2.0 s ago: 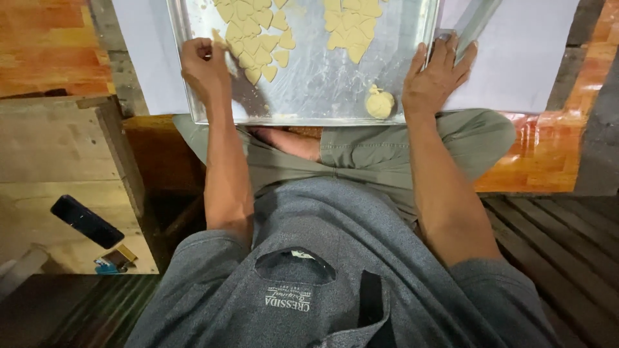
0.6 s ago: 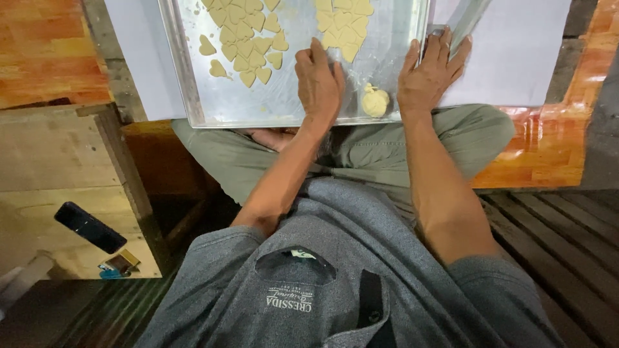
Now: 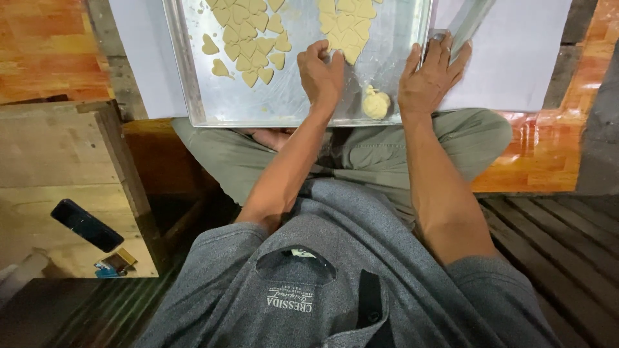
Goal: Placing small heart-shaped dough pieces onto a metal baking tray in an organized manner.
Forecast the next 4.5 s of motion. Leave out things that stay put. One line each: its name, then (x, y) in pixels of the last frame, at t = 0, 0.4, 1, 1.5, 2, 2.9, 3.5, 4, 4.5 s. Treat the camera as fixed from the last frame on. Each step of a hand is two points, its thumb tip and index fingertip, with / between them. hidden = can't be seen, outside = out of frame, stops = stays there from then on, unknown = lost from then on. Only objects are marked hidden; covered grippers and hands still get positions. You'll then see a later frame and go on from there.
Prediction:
small dough scrap: (333, 43) (333, 43) (334, 42) (325, 34) (323, 67) (355, 90) (356, 96) stops
left hand: (339, 55)/(327, 44) (344, 64)/(327, 43) (331, 43)/(332, 48) (323, 35)/(317, 31) (326, 70)/(326, 58) (361, 97)/(359, 66) (336, 32)/(335, 31) (336, 20)/(335, 23) (342, 32)/(339, 25)

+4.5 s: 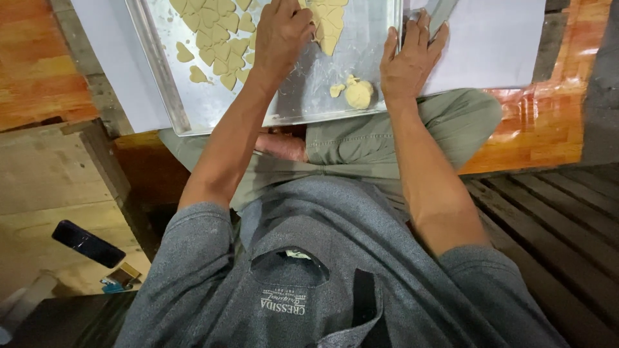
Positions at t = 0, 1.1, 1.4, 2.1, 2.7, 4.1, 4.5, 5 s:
small dough scrap: hidden hidden hidden (310, 29) (305, 34) (323, 72) (328, 95) (325, 96)
left hand: (313, 26)/(308, 20) (309, 37)/(309, 34) (317, 43)/(312, 25) (316, 25)/(317, 30) (304, 49)/(301, 30) (322, 79)/(324, 73) (329, 90)/(331, 83) (302, 36)/(292, 10)

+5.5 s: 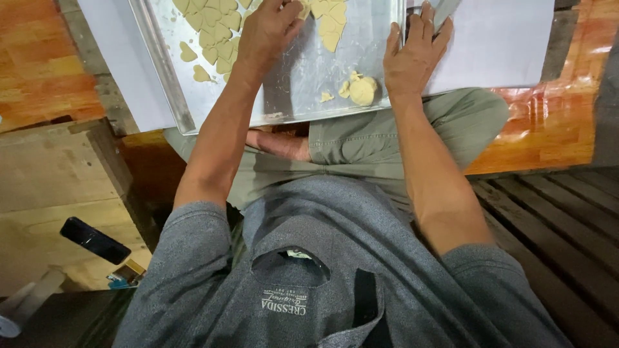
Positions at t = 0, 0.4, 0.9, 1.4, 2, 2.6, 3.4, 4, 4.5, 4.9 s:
heart-shaped dough piece: (304, 10) (306, 10) (306, 9) (308, 33) (310, 65) (300, 106) (171, 76) (174, 79) (181, 78) (181, 78)
left hand: (298, 23)/(298, 10) (300, 20)/(298, 9) (298, 21)/(294, 12) outside (306, 77)/(295, 55) (285, 122)/(281, 108) (160, 82)/(166, 79) (161, 80)/(160, 78) (141, 72)/(110, 66) (144, 72)/(109, 66)
right hand: (394, 25)/(410, 17) (396, 26)/(411, 18) (396, 25)/(411, 16) (397, 25)/(412, 14) (399, 23)/(411, 12) (304, 115)/(307, 108) (309, 132)/(309, 123) (319, 118)/(321, 109) (317, 74)/(314, 57) (319, 58)/(313, 53)

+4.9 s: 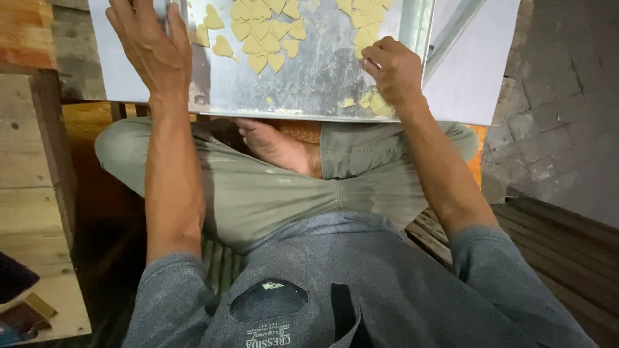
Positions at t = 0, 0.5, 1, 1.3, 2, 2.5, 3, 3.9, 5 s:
heart-shaped dough piece: (362, 51) (363, 43) (366, 41) (372, 28) (211, 46) (208, 49) (191, 51) (197, 56) (197, 56)
left hand: (173, 6)/outside (173, 7)/outside (173, 8)/outside (163, 9)/outside (143, 2)/(147, 23) (144, 3)/(143, 9) (138, 0)/(140, 10) (162, 7)/outside (161, 9)/(157, 3)
right hand: (365, 60)/(364, 53) (371, 46)/(372, 43) (367, 51)/(367, 44) (371, 27)/(370, 22) (225, 78)/(211, 55) (214, 58)/(206, 41) (206, 59)/(195, 22) (356, 50)/(367, 29) (382, 37)/(384, 36)

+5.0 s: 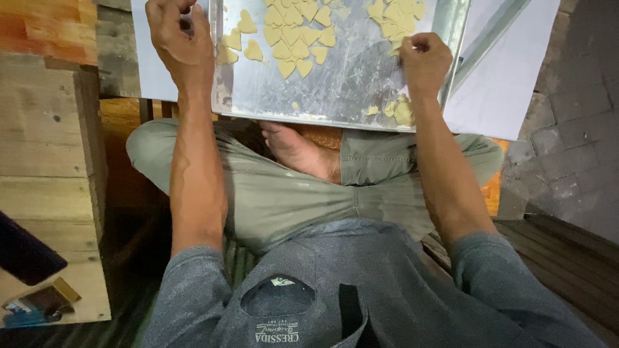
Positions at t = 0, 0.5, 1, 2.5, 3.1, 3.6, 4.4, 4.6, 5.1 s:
right hand: (408, 44)/(410, 43) (405, 42)/(406, 36) (418, 46)/(421, 39) (402, 56)/(403, 48) (394, 41)/(395, 36) (395, 40)/(401, 31) (415, 21)/(417, 19) (412, 27)/(412, 21) (396, 35)/(399, 35)

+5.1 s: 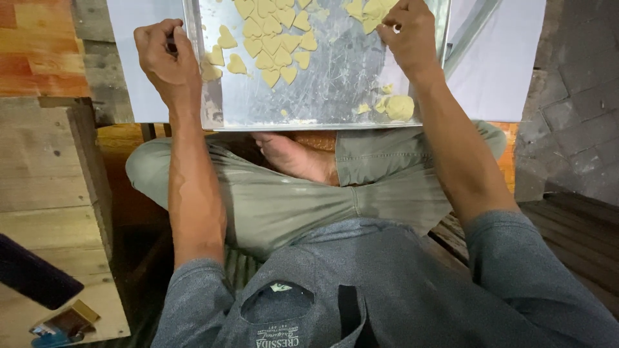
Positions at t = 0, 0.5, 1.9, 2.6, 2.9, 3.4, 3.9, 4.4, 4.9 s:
right hand: (380, 29)/(382, 28) (391, 20)/(389, 22) (385, 12)/(385, 6) (390, 7)/(393, 5) (385, 18)/(382, 12) (382, 23)/(381, 19) (384, 15)/(388, 6) outside (366, 33)/(370, 35)

